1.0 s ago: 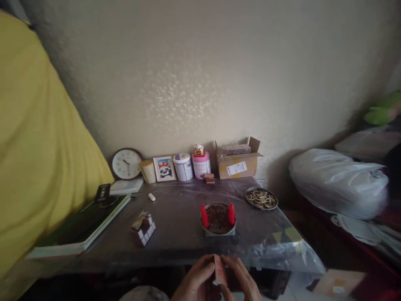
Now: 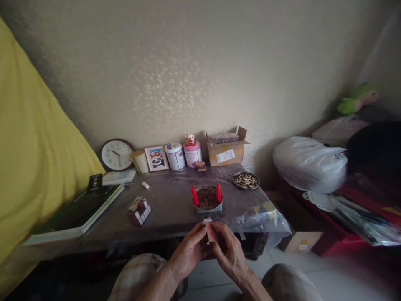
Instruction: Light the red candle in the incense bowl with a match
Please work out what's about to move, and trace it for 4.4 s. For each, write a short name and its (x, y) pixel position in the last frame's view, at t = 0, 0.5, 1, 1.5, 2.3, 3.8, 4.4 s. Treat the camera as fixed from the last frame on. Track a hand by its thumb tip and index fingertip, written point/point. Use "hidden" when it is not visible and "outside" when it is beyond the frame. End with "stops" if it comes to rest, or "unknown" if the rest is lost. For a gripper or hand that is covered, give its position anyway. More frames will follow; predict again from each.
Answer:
small brown matchbox: (209, 232) (208, 233) (205, 251) (207, 262) (210, 269) (208, 245) (208, 241)
left hand: (206, 228)/(211, 220) (204, 229)/(209, 218) (208, 240)/(216, 243) (214, 248)/(214, 264) (217, 254)/(222, 267) (207, 232)/(211, 225) (206, 230)/(209, 224)
right hand: (216, 242)/(210, 225) (215, 238)/(212, 228) (216, 246)/(215, 258) (218, 258)/(215, 266) (221, 268)/(219, 270) (226, 227)/(224, 228) (225, 226)/(224, 226)

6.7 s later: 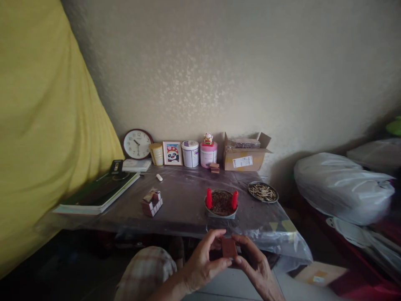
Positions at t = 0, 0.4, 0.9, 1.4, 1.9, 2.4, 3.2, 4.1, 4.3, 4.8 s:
small brown matchbox: (229, 247) (224, 237) (223, 237) (224, 233) (221, 227) (226, 225) (229, 223) (227, 223) (227, 223) (224, 219)
wooden matchstick: hidden (240, 236) (242, 230) (231, 229) (226, 224) (232, 223) (245, 231) (236, 222) (243, 232) (256, 214)
left hand: (230, 264)/(228, 235) (225, 244)/(222, 229) (224, 240)/(226, 233) (222, 234)/(224, 229) (219, 228)/(222, 222) (224, 228)/(227, 222) (226, 222)/(228, 219) (223, 221)/(227, 218) (224, 222)/(226, 220) (219, 218)/(223, 217)
right hand: (235, 256)/(232, 239) (247, 238)/(246, 233) (250, 232)/(247, 226) (236, 241)/(229, 234) (232, 237)/(226, 231) (238, 235)/(233, 231) (249, 236)/(244, 232) (242, 231)/(238, 231) (245, 236)/(243, 233) (262, 219)/(260, 221)

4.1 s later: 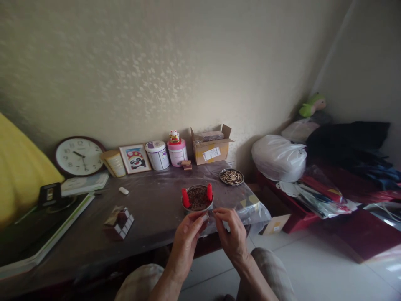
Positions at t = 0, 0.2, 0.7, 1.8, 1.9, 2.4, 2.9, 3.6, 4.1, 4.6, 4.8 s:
small brown matchbox: (205, 217) (205, 217) (202, 214) (199, 213) stops
wooden matchstick: (213, 212) (220, 219) (228, 199) (224, 198) (225, 199) (223, 197) (220, 194) (216, 187) stops
left hand: (201, 216)/(204, 212) (202, 217)/(204, 214) (197, 215)/(201, 211) (195, 215)/(198, 211) stops
right hand: (219, 219)/(216, 220) (222, 223)/(219, 221) (233, 201)/(232, 203) (231, 199)/(228, 200) (234, 208)/(230, 208) (228, 195)/(226, 198) (226, 196)/(224, 197) (222, 189)/(221, 190) (219, 187)/(218, 188) stops

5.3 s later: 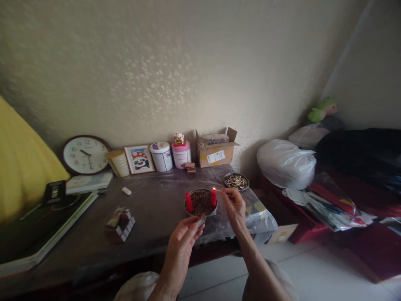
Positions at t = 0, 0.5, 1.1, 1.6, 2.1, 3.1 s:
small brown matchbox: (202, 220) (202, 220) (202, 220) (202, 221) (204, 223) (210, 229)
wooden matchstick: (218, 190) (218, 190) (219, 189) (250, 190) (243, 197) (244, 188)
left hand: (196, 222)/(201, 218) (196, 221)/(201, 218) (197, 221)/(201, 219) (197, 222)/(201, 219) (199, 224)/(201, 221) (205, 228)/(207, 227)
right hand: (222, 192)/(222, 193) (223, 192)/(222, 193) (224, 191)/(223, 194) (251, 193)/(252, 196) (246, 196)/(247, 199) (247, 190)/(246, 191)

